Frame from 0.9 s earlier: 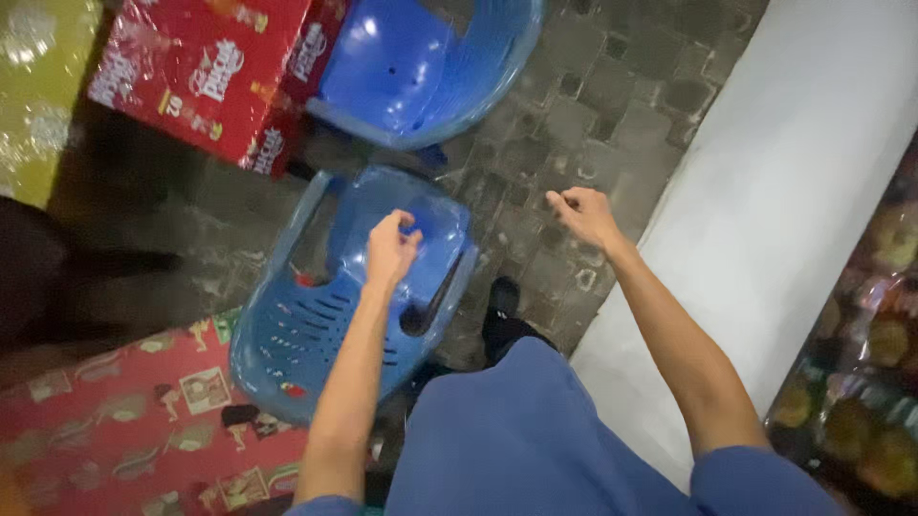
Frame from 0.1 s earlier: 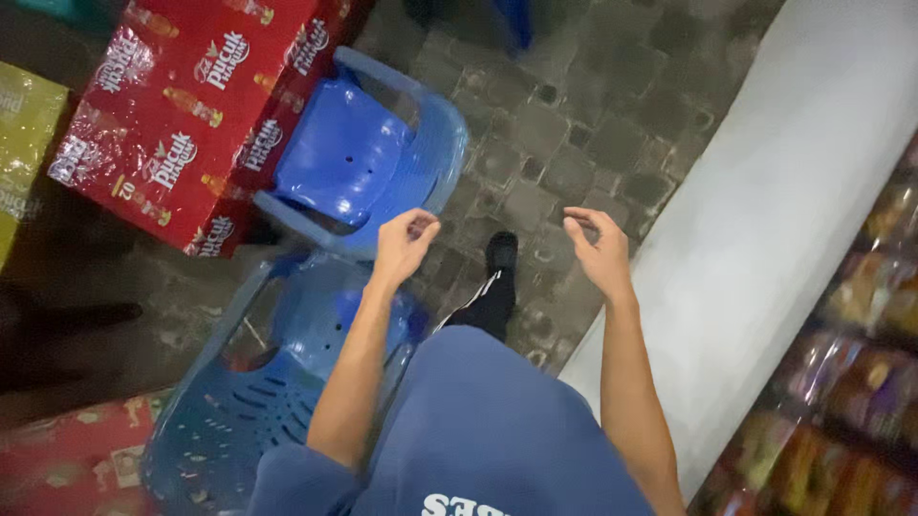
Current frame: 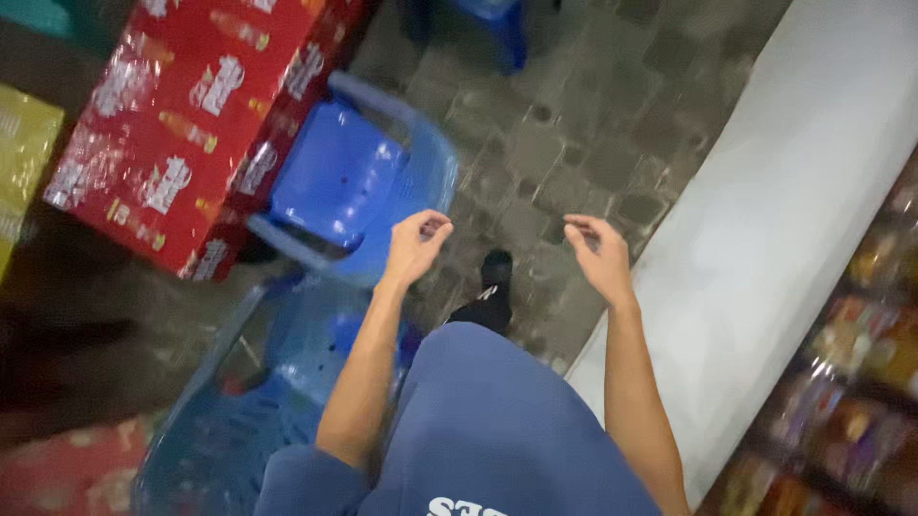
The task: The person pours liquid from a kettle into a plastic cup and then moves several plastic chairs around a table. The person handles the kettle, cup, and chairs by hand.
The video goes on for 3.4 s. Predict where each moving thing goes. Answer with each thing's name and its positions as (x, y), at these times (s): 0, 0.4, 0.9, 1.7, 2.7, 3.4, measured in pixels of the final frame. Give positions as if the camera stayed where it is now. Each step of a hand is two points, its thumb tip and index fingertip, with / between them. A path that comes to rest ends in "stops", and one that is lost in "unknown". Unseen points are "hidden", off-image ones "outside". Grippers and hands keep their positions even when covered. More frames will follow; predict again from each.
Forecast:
left hand: (449, 227)/(445, 222) (546, 101)/(543, 98) outside outside outside outside
right hand: (569, 228)/(568, 217) (651, 111)/(646, 105) outside outside outside outside

